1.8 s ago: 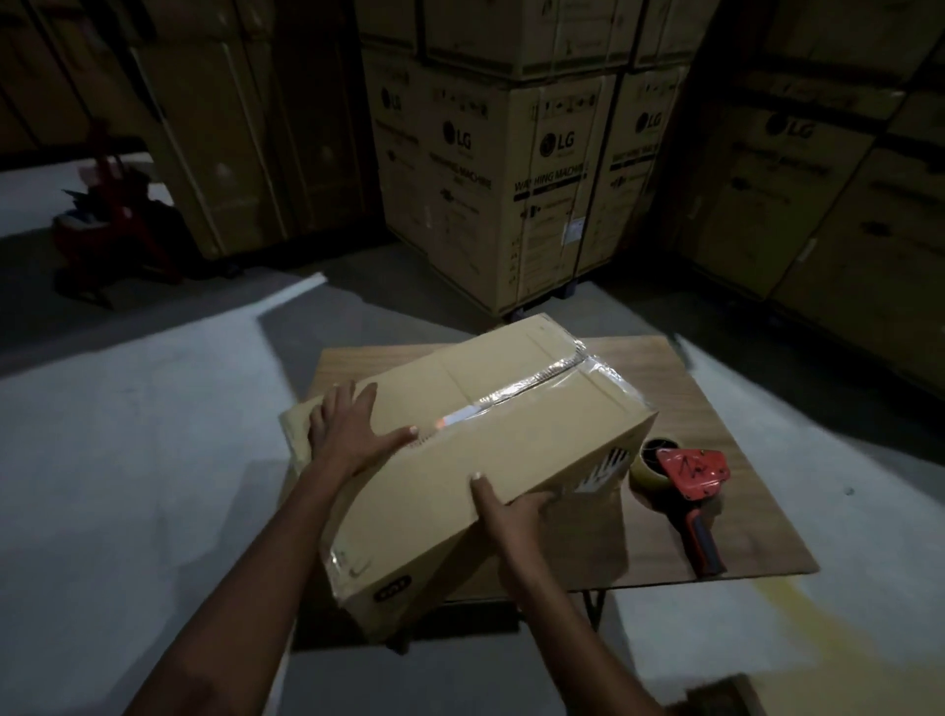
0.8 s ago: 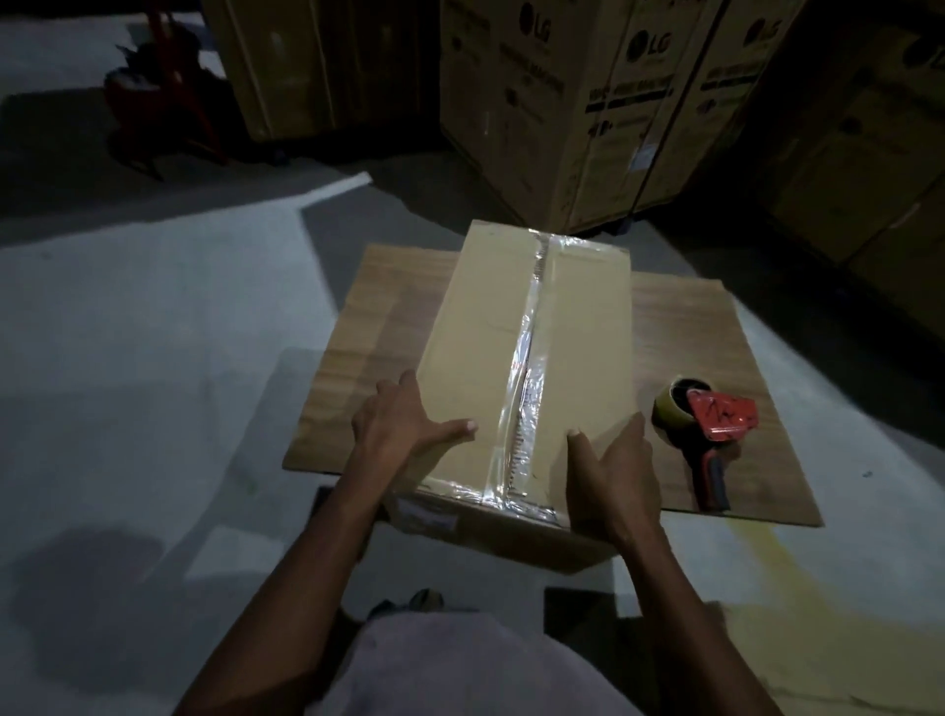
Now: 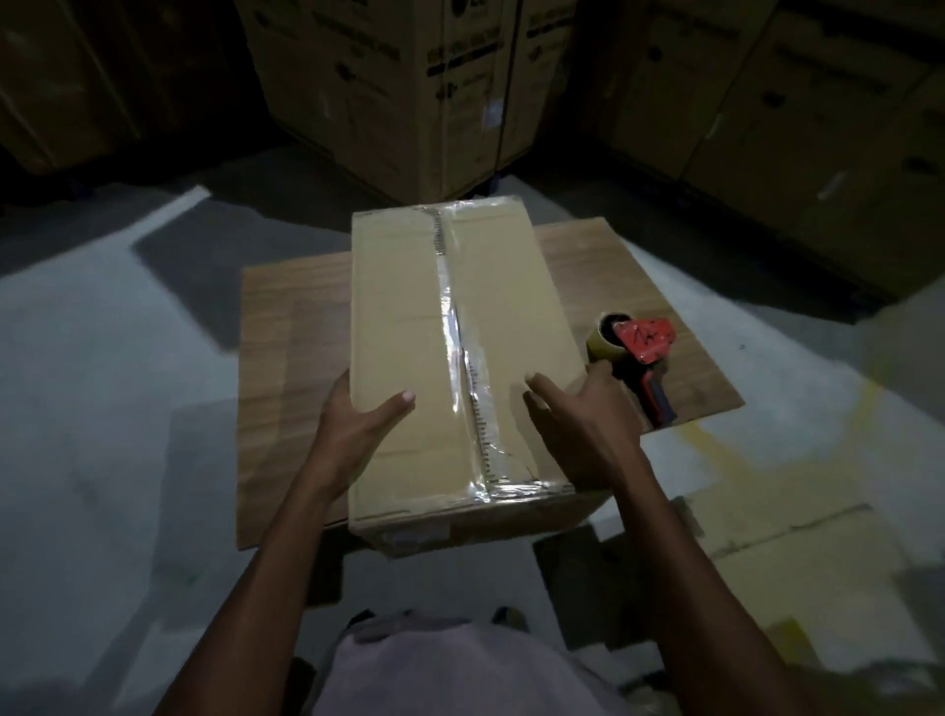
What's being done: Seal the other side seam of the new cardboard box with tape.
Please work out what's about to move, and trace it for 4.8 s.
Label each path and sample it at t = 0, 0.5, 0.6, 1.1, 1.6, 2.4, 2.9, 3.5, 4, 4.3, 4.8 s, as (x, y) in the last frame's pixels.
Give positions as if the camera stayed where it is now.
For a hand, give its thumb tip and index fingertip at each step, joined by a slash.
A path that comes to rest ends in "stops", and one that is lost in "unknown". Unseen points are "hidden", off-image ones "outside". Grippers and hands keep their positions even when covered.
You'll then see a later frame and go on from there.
large taped cardboard box: (461, 369) (523, 388) (560, 395) (708, 464) (799, 530) outside outside outside outside stops
smaller cardboard box with scuffed seam: (790, 554) (790, 554) (790, 554) (790, 554) (790, 554) (790, 554) (790, 554) (790, 554) (790, 554) (790, 554) (833, 513)
left hand: (412, 396)/(392, 371) (421, 436)/(409, 390) (459, 446)/(453, 383) (717, 522)/(722, 443) (892, 529)/(915, 479) outside outside outside (855, 533)/(842, 526) (783, 491)/(763, 481) (706, 514)/(684, 510)
right hand: (530, 375)/(578, 381) (553, 453)/(620, 478) (609, 489)/(673, 521) (871, 652)/(924, 709) outside outside outside outside outside (865, 594)/(863, 602) (756, 582)/(768, 638)

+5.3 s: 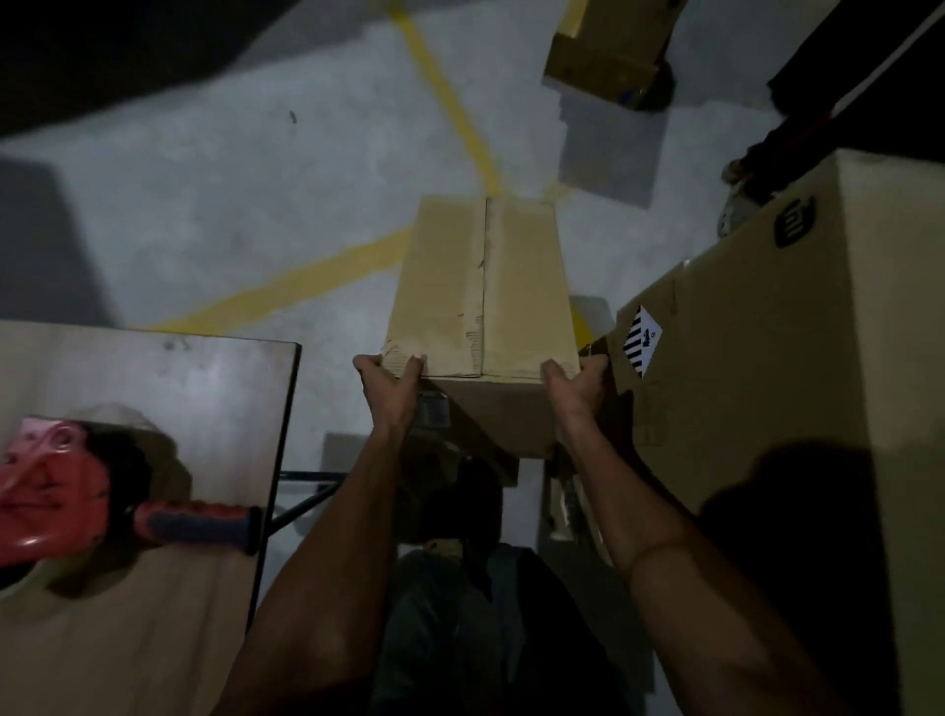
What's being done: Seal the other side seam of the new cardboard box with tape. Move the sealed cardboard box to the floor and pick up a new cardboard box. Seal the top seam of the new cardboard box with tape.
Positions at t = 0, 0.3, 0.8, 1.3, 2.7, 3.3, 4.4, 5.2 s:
smaller cardboard box with scuffed seam: (481, 313) (475, 370) (519, 396) hidden outside outside outside outside
left hand: (421, 356)/(386, 363) (391, 365)/(347, 369) (300, 694)/(182, 687) unknown
right hand: (544, 366)/(574, 366) (574, 377)/(598, 377) (835, 600)/(877, 568) unknown

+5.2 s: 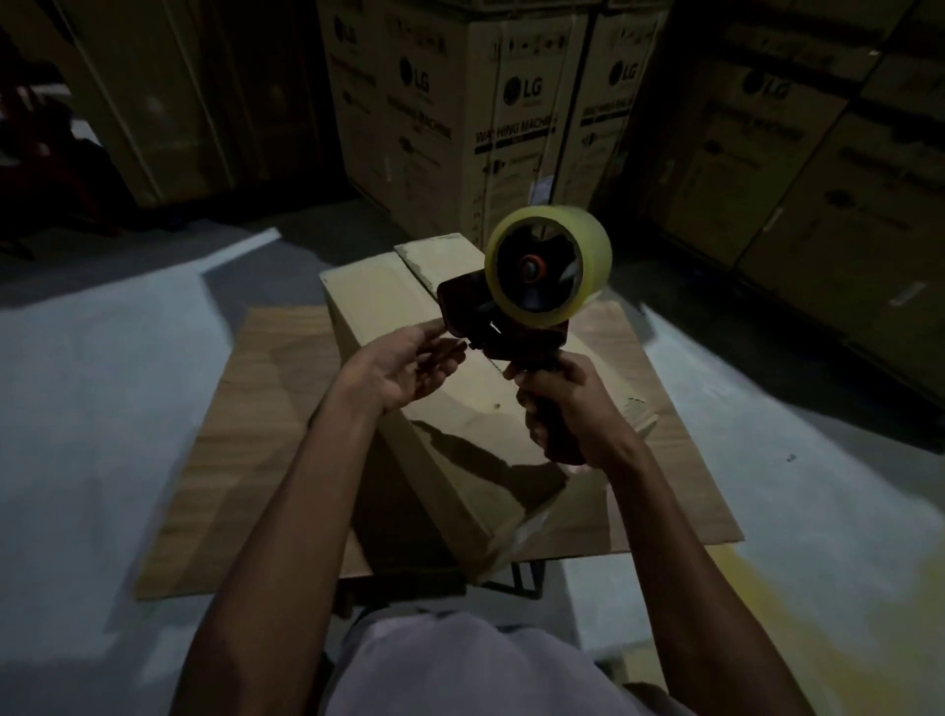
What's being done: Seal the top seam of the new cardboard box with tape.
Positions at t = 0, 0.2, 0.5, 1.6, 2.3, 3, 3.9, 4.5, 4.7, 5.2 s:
red tape dispenser with tape roll: (529, 307) (479, 265) (434, 232) (425, 232) (431, 239) (425, 241) (431, 259) (442, 272) stops
left hand: (454, 322)/(461, 351) (423, 302)/(425, 312) (379, 249)/(389, 252) (393, 224)/(387, 231) (387, 265)/(389, 267) (404, 245)/(392, 267) (408, 263)/(410, 259) (411, 263)/(410, 263) (414, 264)/(413, 267) (426, 277)/(419, 274)
right hand: (517, 376)/(512, 380) (477, 335)/(477, 343) (444, 297)/(446, 309) (434, 280)/(440, 296) (437, 284)/(448, 302) (430, 283)/(438, 300) (443, 305)/(459, 324) (454, 317)/(474, 340) stops

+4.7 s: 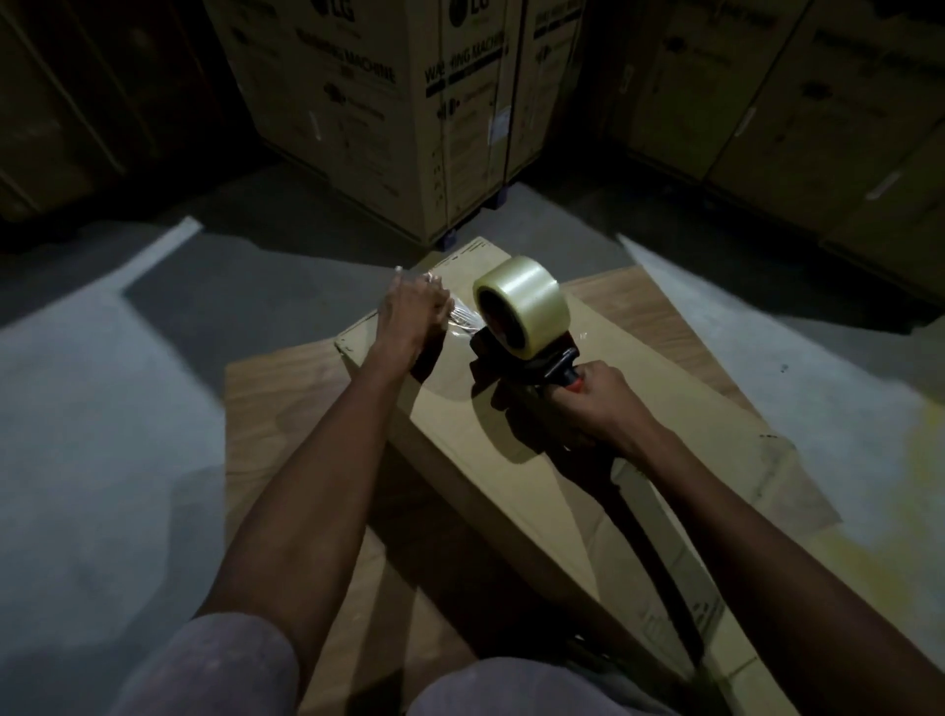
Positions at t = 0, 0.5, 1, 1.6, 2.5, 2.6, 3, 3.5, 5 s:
smaller cardboard box with scuffed seam: (554, 443) (550, 434) (548, 434) (553, 443) (570, 448) (570, 455) (579, 460) (589, 461) (557, 456)
red tape dispenser with tape roll: (524, 337) (524, 331) (553, 357) (558, 356) (588, 378) (592, 379) (616, 394) (612, 397) (651, 425)
left hand: (448, 295)/(440, 295) (469, 311)/(452, 304) (468, 309)/(453, 306) (497, 332)/(468, 336) (517, 351)/(496, 354) (518, 353)/(496, 357) (520, 348)/(497, 351) (525, 370)/(509, 368) (548, 374)/(536, 380)
right hand: (549, 389)/(571, 407) (543, 383)/(569, 405) (574, 413)/(602, 432) (579, 409)/(602, 430) (613, 434)/(630, 453) (615, 434)/(633, 454) (637, 448)/(665, 472) (633, 452)/(652, 472) (691, 497)/(699, 503)

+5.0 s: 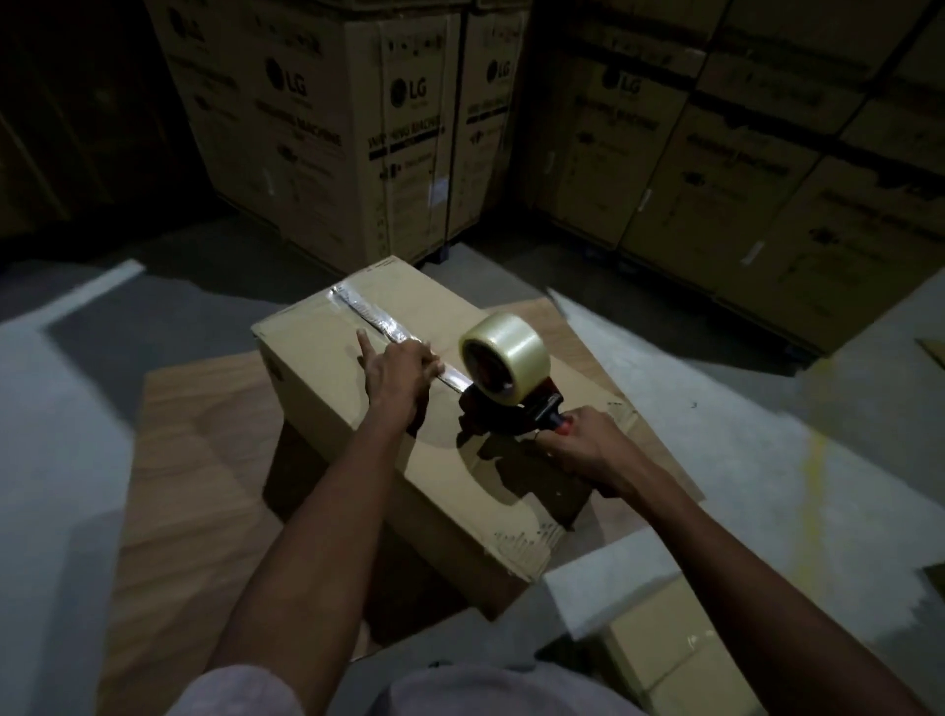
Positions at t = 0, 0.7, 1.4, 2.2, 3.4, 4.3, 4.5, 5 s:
smaller cardboard box with scuffed seam: (436, 413) (438, 418) (453, 417) (457, 419) (469, 429) (480, 428) (489, 429) (489, 423)
red tape dispenser with tape roll: (509, 384) (530, 393) (545, 401) (569, 415) (614, 451) (642, 478) (645, 485) (660, 478)
left hand: (437, 356)/(430, 363) (462, 376)/(457, 383) (465, 375)/(459, 373) (482, 389)/(473, 396) (514, 412)/(503, 424) (539, 425)/(527, 423) (566, 451)/(556, 442) (564, 446)/(558, 444)
right hand: (535, 434)/(554, 453) (545, 447)/(564, 461) (564, 455)/(590, 472) (590, 472)/(607, 485) (643, 518)/(650, 531) (670, 549)/(689, 567) (668, 560)/(665, 562) (667, 546)/(693, 563)

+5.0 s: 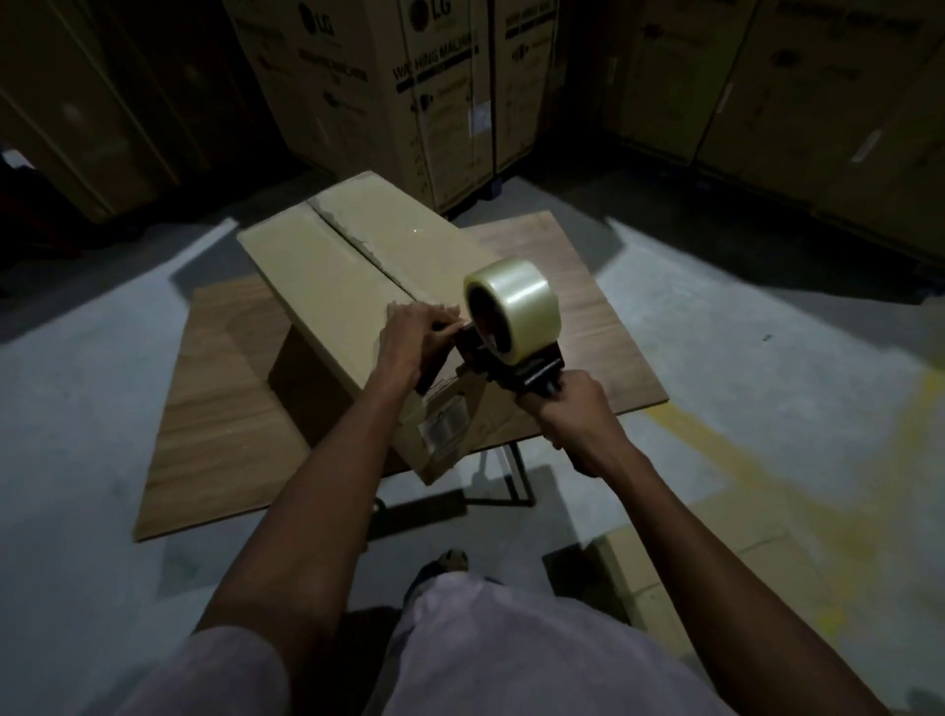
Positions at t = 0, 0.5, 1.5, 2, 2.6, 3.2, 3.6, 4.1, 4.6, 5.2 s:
smaller cardboard box with scuffed seam: (384, 298) (388, 303) (385, 300) (385, 302) (389, 307) (386, 303) (374, 300) (301, 318) (283, 328) (320, 337)
red tape dispenser with tape roll: (512, 337) (535, 368) (529, 399) (549, 390) (538, 407) (511, 401) (511, 407) (577, 405) (561, 326) (557, 327)
left hand: (458, 322)/(460, 322) (469, 326)/(457, 316) (490, 343)/(481, 332) (496, 343)/(484, 342) (493, 345)/(483, 339) (464, 352)/(482, 333) (465, 354)/(483, 341) (440, 338)/(452, 328) (448, 306)/(446, 298) (474, 292)/(466, 282)
right hand: (520, 400)/(533, 412) (555, 437)/(575, 446) (546, 460)/(567, 466) (564, 462)/(589, 470) (573, 477)/(598, 485) (524, 462)/(542, 465) (516, 474)/(530, 477) (543, 462)/(553, 471) (538, 375)/(541, 368) (550, 393)/(544, 384)

